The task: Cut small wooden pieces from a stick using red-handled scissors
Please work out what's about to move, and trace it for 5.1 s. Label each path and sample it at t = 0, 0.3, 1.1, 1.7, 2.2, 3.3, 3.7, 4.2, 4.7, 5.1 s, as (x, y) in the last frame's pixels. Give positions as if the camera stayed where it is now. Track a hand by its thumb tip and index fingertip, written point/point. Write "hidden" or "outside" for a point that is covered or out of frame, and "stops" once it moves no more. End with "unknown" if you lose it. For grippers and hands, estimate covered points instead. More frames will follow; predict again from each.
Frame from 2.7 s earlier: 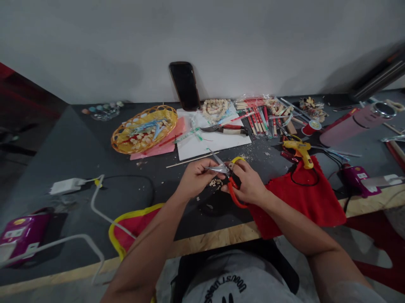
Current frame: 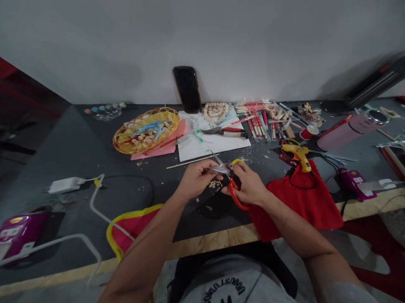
scissors with red and yellow handles: (230, 175) (244, 161) (243, 161) (243, 161) (243, 161) (236, 171) (233, 172) stops
thin wooden stick: (208, 170) (203, 162) (206, 174) (200, 170) (199, 169) (200, 163) (203, 165) stops
left hand: (220, 169)/(220, 173) (213, 161)/(215, 163) (225, 174)/(229, 175) (217, 165)/(221, 166) (217, 165)/(219, 165) (211, 161)/(211, 159) (214, 165)/(215, 164) stops
right hand: (223, 189)/(224, 168) (240, 172)/(243, 152) (231, 175)/(232, 178) (225, 183)/(224, 184) (236, 170)/(231, 170) (230, 183)/(233, 156) (226, 184)/(229, 160) stops

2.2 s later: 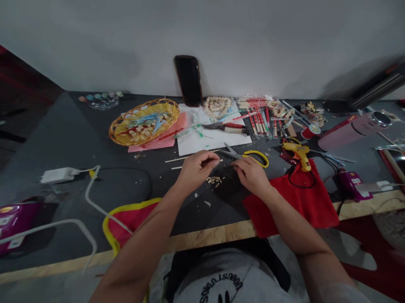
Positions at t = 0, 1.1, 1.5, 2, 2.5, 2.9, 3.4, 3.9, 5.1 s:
scissors with red and yellow handles: (243, 157) (237, 168) (234, 168) (234, 168) (233, 168) (233, 168) (244, 158) stops
left hand: (217, 161)/(219, 161) (212, 156)/(212, 155) (215, 161)/(216, 160) (215, 161)/(217, 161) (216, 163)/(217, 163) (215, 162)/(217, 163) (214, 159)/(215, 158) stops
right hand: (236, 167)/(231, 167) (230, 179)/(234, 152) (226, 180)/(229, 156) (225, 180)/(228, 158) (225, 179)/(229, 158) (226, 178)/(229, 158) (238, 166)/(243, 148) (234, 167)/(230, 166) (219, 180)/(218, 179)

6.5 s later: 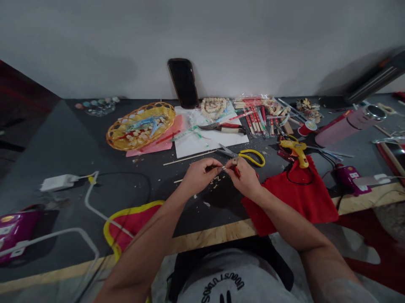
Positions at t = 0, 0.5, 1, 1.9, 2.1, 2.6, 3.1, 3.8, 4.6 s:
scissors with red and yellow handles: (241, 157) (241, 157) (241, 157) (241, 157) (241, 157) (241, 157) (241, 157) (236, 160) (226, 169)
thin wooden stick: (200, 174) (199, 174) (200, 175) (201, 175) (201, 175) (201, 175) (197, 172) (199, 160) (200, 162)
left hand: (221, 168)/(222, 168) (222, 168)/(224, 169) (223, 169)/(224, 171) (222, 171)/(222, 171) (223, 171)/(222, 172) (223, 170)/(221, 173) (217, 165)/(216, 168) (211, 157)/(211, 161) (210, 159)/(213, 159)
right hand: (227, 169)/(227, 168) (227, 168)/(227, 169) (226, 170)/(226, 170) (226, 169)/(226, 172) (226, 170)/(226, 172) (227, 169)/(227, 171) (227, 171)/(225, 172) (241, 165)/(242, 156) (222, 186)/(224, 156)

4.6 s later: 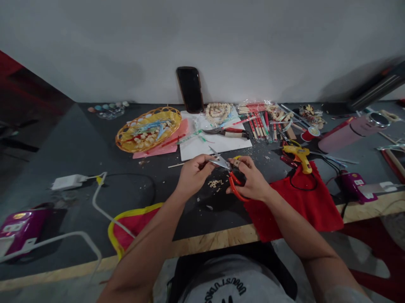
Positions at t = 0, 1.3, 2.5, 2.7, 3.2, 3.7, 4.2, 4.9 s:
left hand: (215, 163)/(217, 162) (221, 168)/(221, 173) (221, 169)/(220, 170) (222, 173)/(219, 174) (223, 168)/(221, 168) (222, 170)/(221, 171) stops
right hand: (226, 190)/(228, 160) (225, 187)/(225, 163) (225, 187)/(226, 163) (225, 192)/(224, 165) (225, 186)/(225, 164) (224, 188)/(226, 163) (225, 187)/(226, 164) (224, 188)/(224, 168)

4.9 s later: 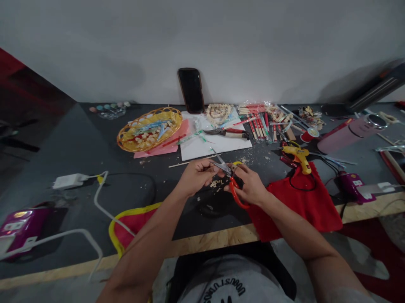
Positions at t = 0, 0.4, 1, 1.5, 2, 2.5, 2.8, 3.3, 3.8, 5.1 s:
scissors with red and yellow handles: (232, 176) (233, 176) (246, 160) stops
thin wooden stick: (206, 170) (207, 169) (199, 158) (200, 160) (197, 158) (196, 158) (198, 159) (195, 167) (198, 168) (217, 177)
left hand: (221, 169)/(220, 172) (222, 168)/(222, 173) (207, 154)/(208, 157) (208, 155)/(209, 158) (205, 154)/(207, 157) (205, 153)/(207, 156) (207, 154)/(210, 155) (211, 158)/(214, 156) (213, 161)/(217, 159) (233, 175)/(234, 178)
right hand: (225, 187)/(224, 168) (227, 185)/(226, 169) (248, 168)/(248, 153) (235, 129)/(232, 127) (228, 121)/(229, 121) (226, 142)/(227, 143) (226, 178)/(225, 180) (243, 165)/(245, 172) (234, 172)/(228, 172) (234, 174)/(233, 173)

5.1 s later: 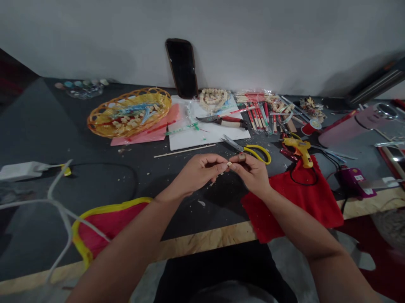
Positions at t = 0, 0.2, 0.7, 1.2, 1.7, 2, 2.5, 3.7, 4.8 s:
thin wooden stick: (210, 167) (211, 167) (210, 168) (211, 168) (210, 169) (211, 168) (210, 169) (205, 171) (202, 155)
left hand: (229, 165)/(230, 170) (230, 166)/(230, 171) (230, 167)/(230, 172) (230, 166)/(227, 170) (229, 167)/(227, 171) (228, 167)/(228, 171) (228, 166)/(226, 170) (226, 167)/(226, 170) (214, 153)/(214, 157)
right hand: (230, 165)/(229, 164) (230, 166)/(229, 168) (231, 165)/(230, 168) (231, 165)/(230, 168) (231, 165)/(230, 167) (231, 165)/(230, 167) (230, 166)/(229, 168) (229, 167)/(229, 167) (248, 161)/(248, 153)

